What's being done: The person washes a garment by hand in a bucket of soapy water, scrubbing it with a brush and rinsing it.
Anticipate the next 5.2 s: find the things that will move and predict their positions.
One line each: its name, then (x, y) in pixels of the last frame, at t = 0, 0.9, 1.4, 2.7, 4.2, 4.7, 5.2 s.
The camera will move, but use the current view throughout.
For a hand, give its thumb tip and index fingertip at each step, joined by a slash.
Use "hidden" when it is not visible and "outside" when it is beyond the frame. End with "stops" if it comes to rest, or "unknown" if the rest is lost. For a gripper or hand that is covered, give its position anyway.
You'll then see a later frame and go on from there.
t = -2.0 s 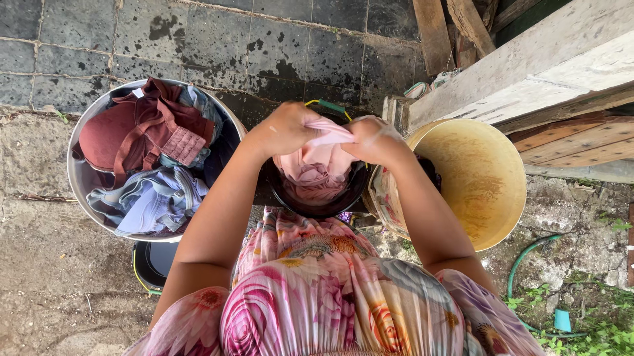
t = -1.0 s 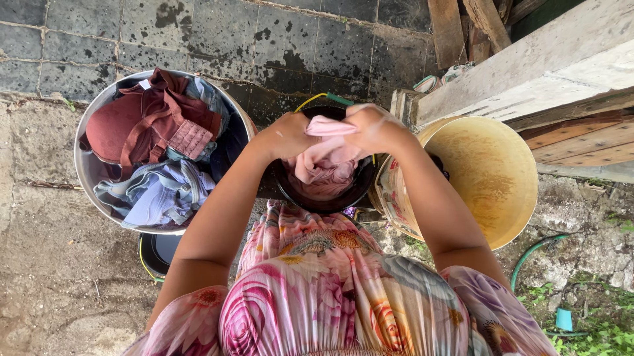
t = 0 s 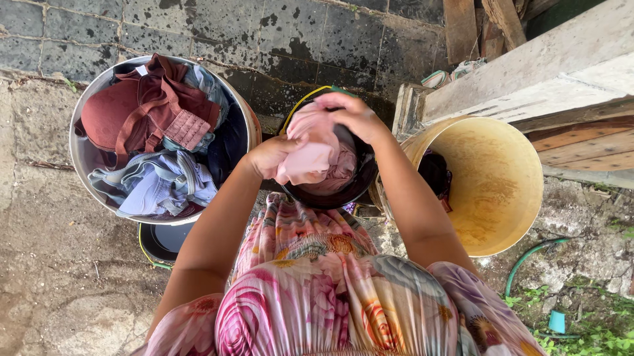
light pink garment: (312, 147) (295, 155) (294, 158) (321, 158) (322, 152) (321, 151) (329, 164)
wooden scrub brush with white bristles: hidden hidden hidden hidden hidden (360, 125) (388, 116)
left hand: (303, 143)/(317, 148) (268, 133)/(294, 132) (265, 134)/(296, 138) (293, 131)/(337, 139) (276, 127)/(325, 140) (273, 112)/(332, 121) (320, 157)/(336, 167)
right hand: (332, 121)/(320, 106) (310, 174)/(318, 175) (320, 156)/(332, 155) (326, 152)/(337, 123) (314, 165)/(316, 141) (344, 139)/(354, 114) (373, 117)/(389, 97)

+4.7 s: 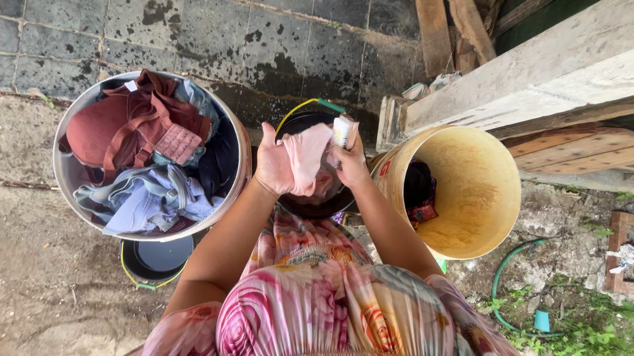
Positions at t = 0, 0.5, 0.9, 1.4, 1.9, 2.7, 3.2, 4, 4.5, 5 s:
light pink garment: (307, 158) (316, 171) (311, 171) (304, 173) (306, 161) (307, 158) (305, 154) (301, 154) (304, 162) (310, 166)
wooden scrub brush with white bristles: (344, 133) (370, 123) (353, 128) hidden hidden (318, 175) (345, 175) (324, 165) (352, 153) (346, 150)
left hand: (259, 121)/(317, 129) (307, 164)/(323, 173) (301, 161)/(309, 163) (294, 140)/(321, 145) (272, 130)/(320, 144) (276, 116)/(326, 130) (289, 132)/(290, 126) (280, 122)/(313, 122) (286, 126)/(314, 131) (308, 142)/(324, 142)
right hand: (329, 146)/(338, 122) (356, 124)/(370, 105) (339, 127)/(352, 108) (312, 160)/(317, 131) (297, 179)/(293, 156) (308, 187)/(317, 154) (336, 185)/(351, 160) (311, 165)/(321, 144) (340, 158)/(346, 140) (342, 130)/(348, 125)

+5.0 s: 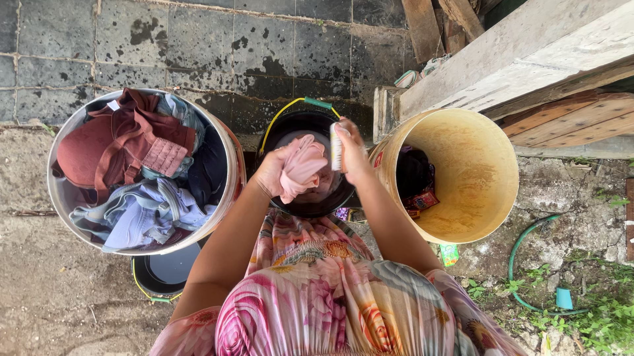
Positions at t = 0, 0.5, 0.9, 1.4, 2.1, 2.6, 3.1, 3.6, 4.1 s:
light pink garment: (301, 167) (300, 165) (302, 164) (300, 162) (299, 157) (304, 164) (309, 163) (295, 145) (299, 153)
wooden scrub brush with white bristles: (337, 147) hidden hidden hidden (326, 174) (335, 161) (363, 148) hidden hidden
left hand: (296, 144)/(312, 141) (271, 133)/(315, 140) (271, 130)/(319, 131) (263, 123)/(315, 125) (262, 118)/(311, 124) (288, 123)/(310, 135) (301, 152)/(321, 145) (277, 133)/(307, 136) (286, 135)/(313, 137)
right hand: (330, 128)/(336, 122) (309, 152)/(316, 131) (315, 154)/(317, 132) (327, 143)/(336, 125) (317, 176)/(323, 149) (319, 178)/(326, 152) (355, 142)/(368, 126) (297, 174)/(295, 144) (307, 156)/(309, 129)

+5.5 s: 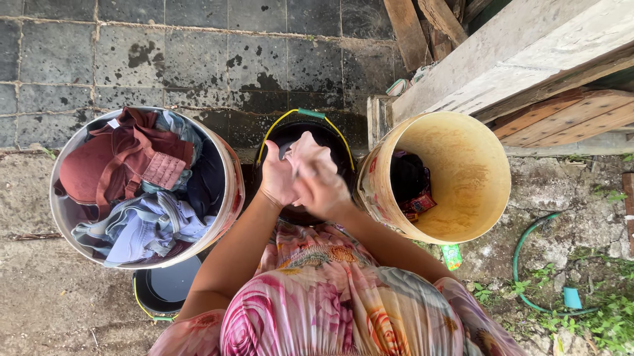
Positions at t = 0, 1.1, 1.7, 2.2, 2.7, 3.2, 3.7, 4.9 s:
light pink garment: (306, 158) (309, 169) (305, 174) (318, 174) (320, 170) (311, 179) (304, 179) (306, 182)
wooden scrub brush with white bristles: hidden (339, 205) (341, 184) (345, 189) (372, 183) (361, 180) (343, 163) hidden
left hand: (261, 139)/(314, 139) (257, 133)/(315, 141) (277, 155)/(285, 165) (329, 177)/(324, 153) (297, 166)/(303, 157) (316, 172)/(318, 163) (302, 154)/(312, 160) (272, 149)/(317, 151)
right hand: (296, 187)/(296, 157) (319, 184)/(317, 176) (340, 158)/(341, 153) (330, 160)/(327, 160) (355, 159)/(357, 159) (341, 155)/(337, 150) (344, 141)/(335, 132) (302, 154)/(309, 128)

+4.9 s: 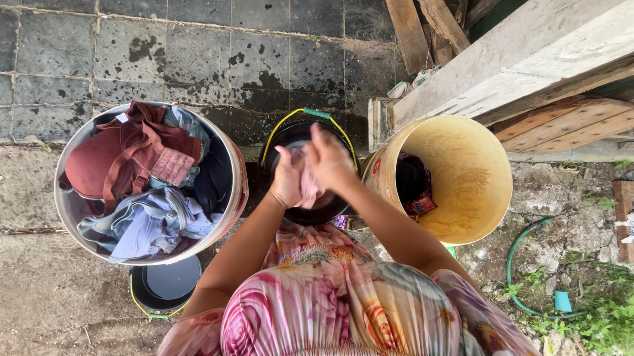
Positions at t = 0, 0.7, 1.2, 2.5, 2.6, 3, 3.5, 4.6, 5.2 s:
light pink garment: (308, 178) (296, 180) (316, 180) (317, 170) (316, 170) (317, 167) (332, 157) (302, 157) (298, 162)
wooden scrub brush with white bristles: hidden hidden (348, 197) (366, 199) (364, 200) (370, 186) (363, 174) (355, 203) (349, 162)
left hand: (275, 145)/(320, 148) (276, 142)/(316, 148) (318, 178)/(327, 168) (307, 152)/(309, 148) (307, 151)/(310, 147) (296, 154)/(297, 145) (326, 157)/(318, 147) (289, 141)/(298, 142) (284, 164)/(290, 157)
right hand: (305, 150)/(313, 124) (297, 158)/(303, 133) (326, 193)/(321, 172) (335, 170)/(338, 159) (333, 173)/(337, 163) (341, 162)/(348, 164) (352, 136)/(351, 140) (324, 187)/(321, 183) (346, 137)/(341, 142)

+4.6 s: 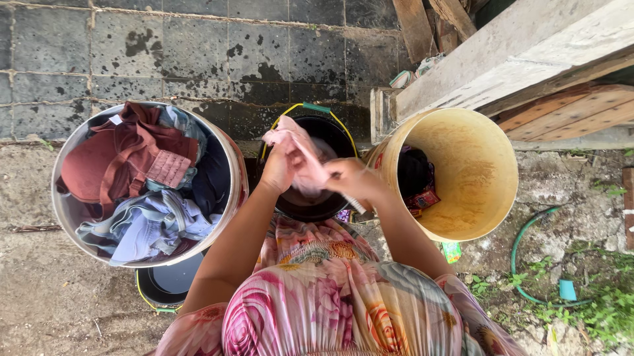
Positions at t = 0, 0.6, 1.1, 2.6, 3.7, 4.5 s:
light pink garment: (301, 154) (298, 159) (301, 152) (303, 165) (328, 148) (313, 177)
wooden scrub brush with white bristles: (356, 201) (349, 158) hidden (352, 187) (374, 177) (351, 188)
left hand: (288, 137)/(297, 138) (283, 161)/(289, 154) (293, 163)/(304, 142) (294, 172)/(307, 152) (294, 156)/(291, 156) (293, 162)/(288, 171)
right hand: (324, 185)/(321, 181) (346, 133)/(341, 138) (296, 172)/(299, 145) (326, 170)/(329, 145) (367, 134)/(361, 130) (333, 165)/(336, 157)

